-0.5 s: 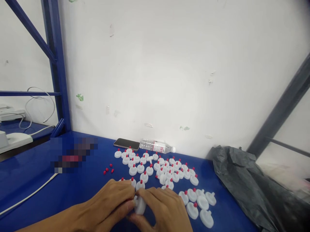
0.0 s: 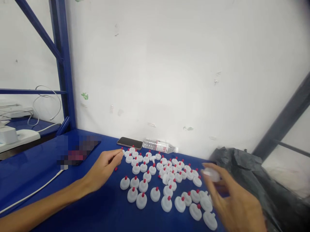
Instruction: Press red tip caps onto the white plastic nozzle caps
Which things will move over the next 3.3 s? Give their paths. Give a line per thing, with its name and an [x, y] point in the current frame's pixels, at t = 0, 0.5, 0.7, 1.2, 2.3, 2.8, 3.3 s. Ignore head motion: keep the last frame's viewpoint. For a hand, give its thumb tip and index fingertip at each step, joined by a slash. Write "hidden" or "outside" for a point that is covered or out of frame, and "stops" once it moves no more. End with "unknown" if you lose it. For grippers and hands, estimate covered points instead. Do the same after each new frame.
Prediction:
white plastic nozzle cap: [211, 174] [233, 195] [236, 205] [219, 198] [219, 198] [219, 198] hidden
white plastic nozzle cap: [125, 184] [125, 184] [125, 184] [126, 184] [175, 179] [197, 196] [222, 215]
left hand: [124, 152]/[115, 166] [121, 166]/[122, 167] [120, 167]/[121, 169] [131, 176]/[122, 182] [128, 181]/[124, 196] [120, 179]/[122, 180] [134, 182]/[138, 183]
right hand: [204, 177]/[205, 168] [231, 189]/[230, 193] [231, 195]/[234, 201] [232, 189]/[229, 188] [178, 186]/[173, 176] unknown

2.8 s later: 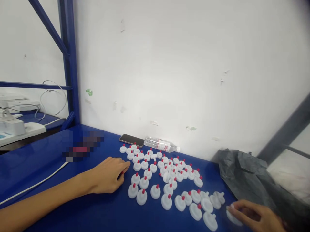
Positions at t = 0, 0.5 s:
white plastic nozzle cap: [197, 194] [221, 215]
left hand: [121, 174]/[123, 176] [135, 178]/[138, 179]

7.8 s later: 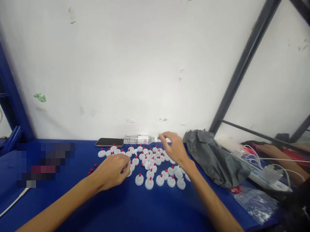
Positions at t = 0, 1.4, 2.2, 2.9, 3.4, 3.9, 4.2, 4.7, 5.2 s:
white plastic nozzle cap: [128, 171] [177, 138] [184, 156] hidden hidden hidden hidden hidden hidden
white plastic nozzle cap: [132, 167] [132, 167] [132, 167] [143, 165] [143, 168] [175, 145] [179, 147] hidden hidden
left hand: [129, 165]/[124, 172] [122, 159]/[117, 165] [126, 174]/[122, 176] [137, 165]/[138, 166] [138, 168]/[138, 173] [127, 162]/[125, 168] [125, 174]/[125, 177] [130, 171]/[131, 173] [142, 175]/[144, 178]
right hand: [160, 137]/[159, 141] [175, 138]/[175, 135] [183, 155]/[188, 158] [140, 175]/[137, 157] [137, 177]/[136, 165] [173, 144]/[174, 144] [177, 146]/[178, 147] [175, 152]/[176, 153] [160, 150]/[159, 149]

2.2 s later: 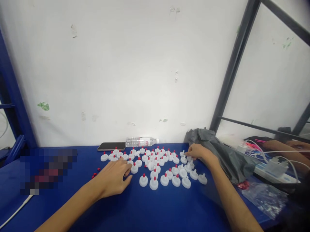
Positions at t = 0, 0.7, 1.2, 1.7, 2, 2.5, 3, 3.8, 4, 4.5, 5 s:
white plastic nozzle cap: [134, 169] [146, 165] [146, 168] [177, 144] [181, 146] hidden hidden hidden hidden hidden hidden
white plastic nozzle cap: [143, 181] [143, 181] [143, 181] [143, 181] [143, 181] [143, 181] [148, 177] [154, 162] [175, 139] [188, 143] [186, 142]
left hand: [130, 175]/[126, 178] [140, 164]/[141, 165] [141, 167]/[141, 173] [130, 162]/[128, 168] [128, 175]/[129, 178] [134, 171]/[134, 174] [145, 174]/[148, 178] [139, 164]/[136, 175] [136, 162]/[132, 173] [136, 176]/[138, 179] [135, 164]/[139, 157]
right hand: [186, 154]/[191, 156] [143, 173]/[140, 156] [141, 176]/[139, 164] [175, 142]/[175, 143] [179, 144]/[180, 146] [177, 151]/[178, 152] [162, 148]/[161, 148] [152, 165]/[150, 157] [173, 141]/[172, 136] [187, 143]/[187, 143] [184, 141]/[185, 145]

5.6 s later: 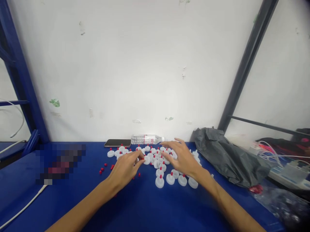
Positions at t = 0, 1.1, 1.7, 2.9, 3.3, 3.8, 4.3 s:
white plastic nozzle cap: [146, 160] [192, 133] [186, 148] hidden hidden hidden hidden
white plastic nozzle cap: [159, 182] [159, 182] [159, 182] [155, 167] [156, 170] [188, 137] hidden
red tip cap: [161, 177] [161, 177] [161, 177] [150, 164] hidden hidden hidden
left hand: [143, 160]/[142, 162] [143, 161]/[140, 168] [145, 175]/[147, 177] [151, 165]/[149, 167] [151, 166]/[149, 174] [145, 162]/[142, 169] [148, 177]/[152, 180]
right hand: [162, 153]/[160, 146] [190, 134]/[190, 132] [186, 145]/[185, 146] [154, 176]/[151, 162] [153, 175]/[150, 167] [186, 138]/[185, 135] [176, 149]/[178, 152]

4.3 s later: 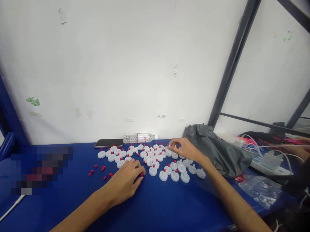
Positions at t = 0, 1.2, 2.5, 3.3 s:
white plastic nozzle cap: hidden [149, 161] [152, 171] [175, 139]
red tip cap: hidden hidden [149, 173] [138, 175]
left hand: [140, 176]/[144, 178] [143, 166]/[148, 160] [146, 174]/[145, 179] [136, 161]/[136, 166]
right hand: [169, 147]/[171, 149] [158, 154]/[158, 155] [148, 183]/[149, 170] [172, 140]/[170, 139]

